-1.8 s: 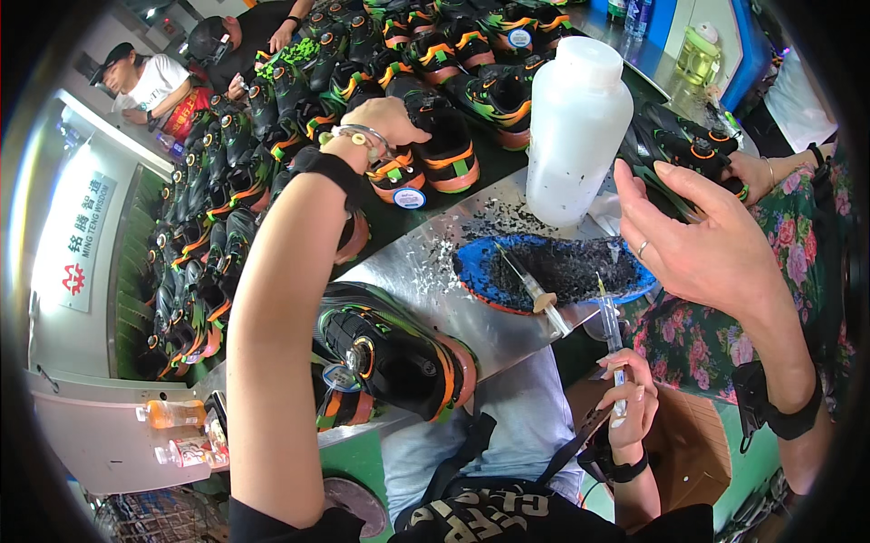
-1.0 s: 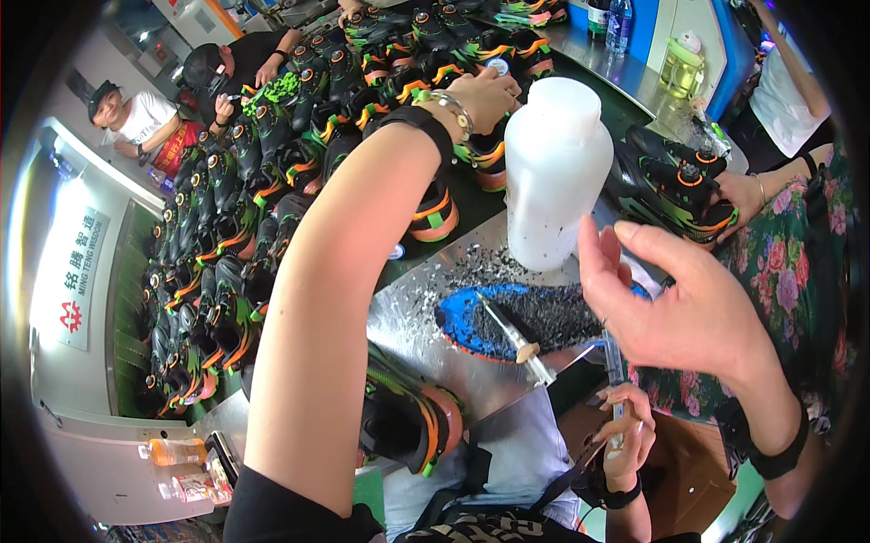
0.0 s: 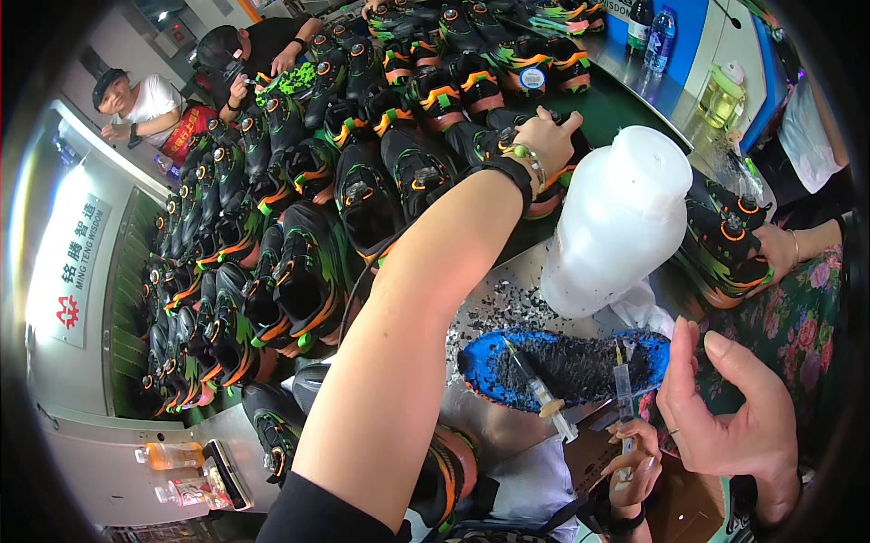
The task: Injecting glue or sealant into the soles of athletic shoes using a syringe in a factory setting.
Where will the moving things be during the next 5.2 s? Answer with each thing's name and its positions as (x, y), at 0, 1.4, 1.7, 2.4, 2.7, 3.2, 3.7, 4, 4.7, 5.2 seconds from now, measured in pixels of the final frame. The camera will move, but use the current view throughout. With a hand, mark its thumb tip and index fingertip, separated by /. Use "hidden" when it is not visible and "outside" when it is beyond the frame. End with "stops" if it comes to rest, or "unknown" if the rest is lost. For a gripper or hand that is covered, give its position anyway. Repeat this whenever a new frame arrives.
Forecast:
clear glue syringe with yellow needle: (624, 394) (628, 406) (603, 399) (622, 386) (637, 389) (617, 388) (604, 376) (603, 366) (577, 366) (581, 369)
left hand: (571, 153)/(574, 142) (532, 151)/(524, 139) (446, 136)/(469, 120) (303, 535)/(292, 531) (315, 498)/(301, 496) (273, 478)/(269, 480) (302, 480)/(296, 485) stops
right hand: (712, 331)/(689, 326) (707, 324)/(692, 314) (632, 453)/(588, 449) (671, 419)/(621, 444) (669, 434)/(623, 446) (658, 439)/(610, 433) (648, 426)/(608, 408) (645, 413)/(612, 390) (622, 412)/(584, 410) (627, 425)/(588, 434)

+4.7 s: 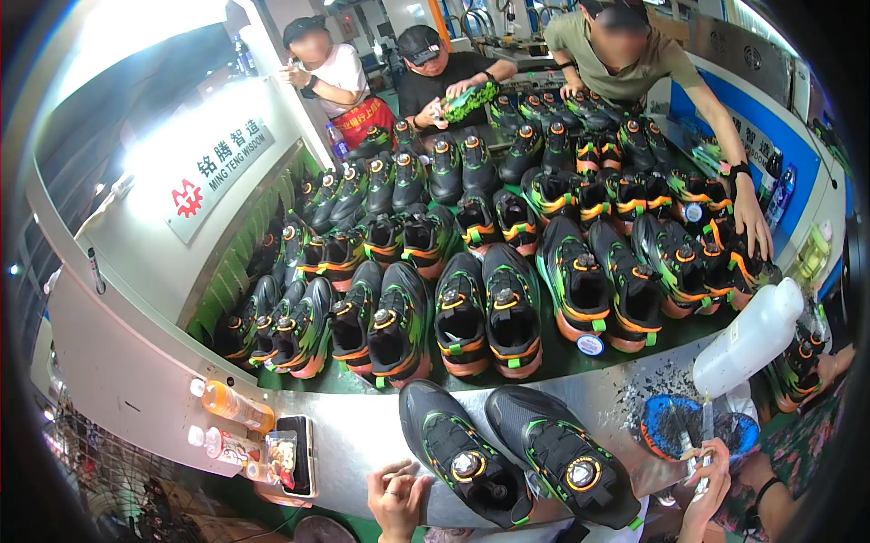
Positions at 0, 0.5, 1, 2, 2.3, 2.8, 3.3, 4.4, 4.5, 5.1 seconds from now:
clear glue syringe with yellow needle: (707, 426) (707, 430) (720, 436) (716, 435) (719, 433) (726, 436) stops
left hand: (422, 478)/(412, 479) (417, 478)/(412, 477) (423, 479)/(417, 478) (412, 476)/(412, 478) (421, 479)/(415, 483) (428, 481)/(414, 487) (413, 478)/(414, 482) (422, 479)/(429, 486) stops
right hand: (727, 461)/(698, 463) (728, 471)/(693, 484) (734, 482)/(706, 476) (731, 480)/(704, 477) (734, 480)/(709, 470) (740, 482)/(718, 468) (742, 482)/(722, 463) (743, 475)/(719, 466) (744, 475)/(716, 470) (765, 454)/(733, 480)

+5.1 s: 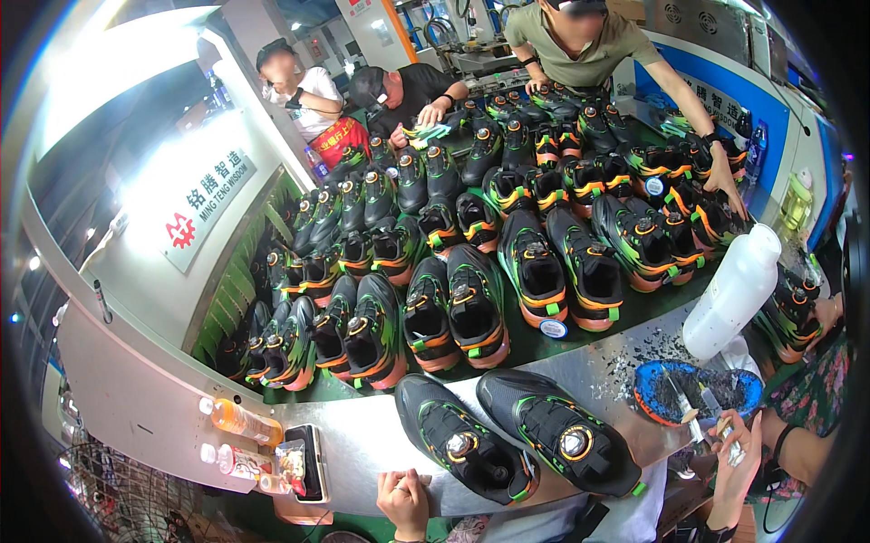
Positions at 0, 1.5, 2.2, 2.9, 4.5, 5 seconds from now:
clear glue syringe with yellow needle: (714, 406) (715, 432) (728, 412) (734, 419) (643, 483) (643, 483)
black, green and orange sneaker: (560, 433) (560, 433) (560, 433) (564, 451) (566, 481) (564, 478)
black, green and orange sneaker with round tag: (462, 438) (458, 433) (421, 450) (420, 461) stops
left hand: (412, 470)/(422, 478) (543, 501)/(540, 480) (442, 530)/(424, 501) (548, 489)/(570, 447) (554, 530)/(565, 518) (556, 526)/(565, 512)
right hand: (763, 414)/(732, 446) (756, 446)/(717, 462) (764, 438)/(728, 456) (781, 435)/(742, 457) (722, 503)/outside (725, 497)/outside

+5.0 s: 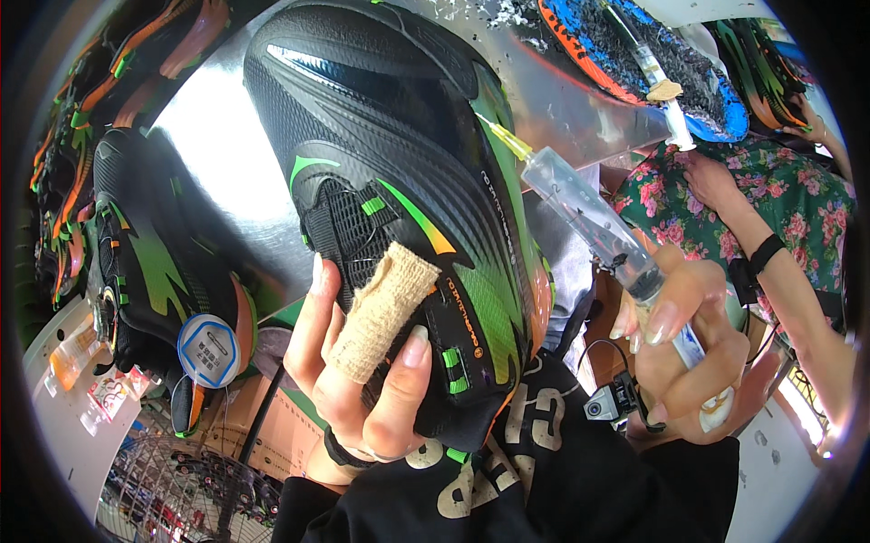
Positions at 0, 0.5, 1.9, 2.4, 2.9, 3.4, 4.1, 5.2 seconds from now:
clear glue syringe with yellow needle: (598, 231) (603, 269) (612, 334) (596, 319) (596, 335) (598, 353) (639, 355) (655, 312)
black, green and orange sneaker: (405, 210) (412, 220) (387, 213) (360, 231) (377, 221) (449, 230) (458, 249) (606, 109)
left hand: (417, 338)/(418, 328) (425, 321)/(396, 325) (483, 343)/(477, 362) (435, 325)/(502, 337) (445, 325)/(503, 329) (481, 364)/(498, 353) (381, 344)/(273, 323) (539, 230)/(586, 209)
right hand: (779, 360)/(649, 426) (765, 390)/(651, 448) (752, 393)/(628, 426) (689, 362)/(583, 396) (705, 383)/(589, 419) (726, 388)/(624, 435) (753, 446)/(671, 486) (632, 523)/(622, 439)

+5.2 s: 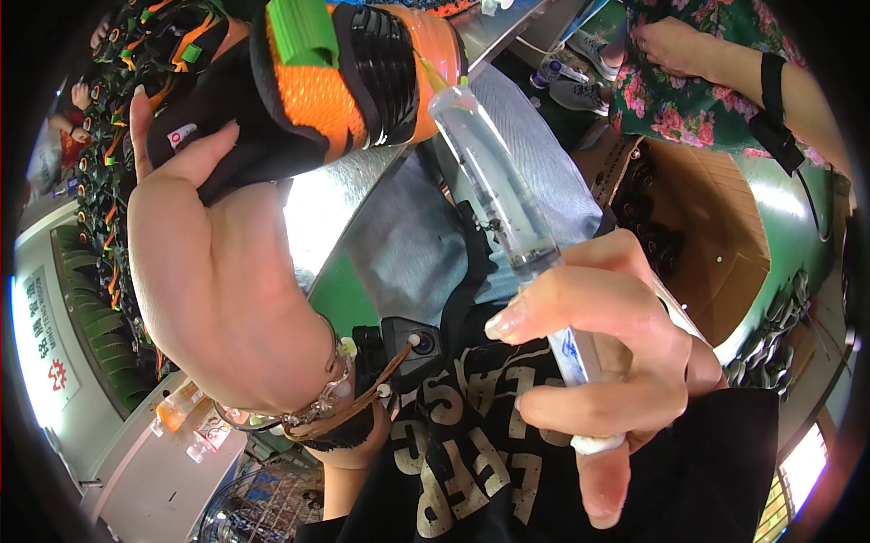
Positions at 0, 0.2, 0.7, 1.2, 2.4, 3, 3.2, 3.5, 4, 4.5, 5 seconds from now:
clear glue syringe with yellow needle: (506, 197) (488, 201) (473, 205) (589, 153) hidden outside outside outside outside (587, 9) (597, 20)
black, green and orange sneaker: (313, 88) (311, 82) (333, 76) (314, 72) (276, 182) (252, 113) (256, 88) (277, 86) stops
left hand: (279, 202)/(261, 182) (278, 196)/(259, 176) (266, 180)/(267, 159) (257, 189)/(256, 164) (120, 320)/(120, 209) (268, 128)/(247, 75) (283, 85)/(260, 30) (259, 301)/(230, 275) (278, 368)/(234, 354) (289, 335)/(285, 321) (260, 347)/(247, 318)
right hand: (575, 513)/(535, 377) (560, 506)/(520, 378) (502, 446)/(497, 346) (562, 448)/(529, 330) (449, 351)/outside (597, 60)/(531, 21) (637, 60)/(566, 33) (663, 56)/(566, 24) (682, 84)/(588, 6) (689, 114)/(598, 72) (677, 110)/(612, 87)

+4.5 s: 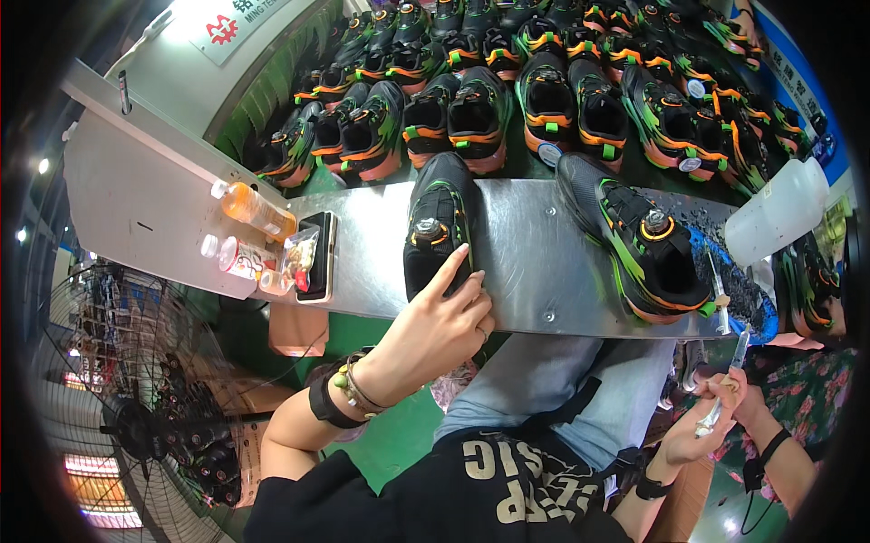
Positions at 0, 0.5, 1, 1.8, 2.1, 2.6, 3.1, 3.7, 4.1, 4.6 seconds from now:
clear glue syringe with yellow needle: (737, 358) (734, 364) (738, 352) (739, 350) (746, 358) (743, 345) (736, 362) (660, 397) stops
black, green and orange sneaker with round tag: (442, 231) (442, 231) (450, 240) (458, 240) (479, 244) (553, 296) (577, 304) (597, 316) (607, 308) (608, 310)
left hand: (468, 327)/(474, 317) (475, 317)/(501, 299) (434, 300)/(462, 279) (430, 306)/(480, 314) (462, 296)/(519, 289) (559, 343)/(604, 332) (559, 353)/(602, 348) (580, 373)/(609, 355) (598, 376)/(609, 357) (595, 371)/(613, 352)
right hand: (729, 423)/(715, 383) (725, 420)/(712, 392) (726, 410)/(712, 389) (727, 403)/(705, 385) (730, 403)/(710, 385) (754, 386)/(727, 372) (766, 421)/(721, 403) (746, 464)/(676, 474) (753, 441)/(678, 466) (729, 445)/(678, 476)

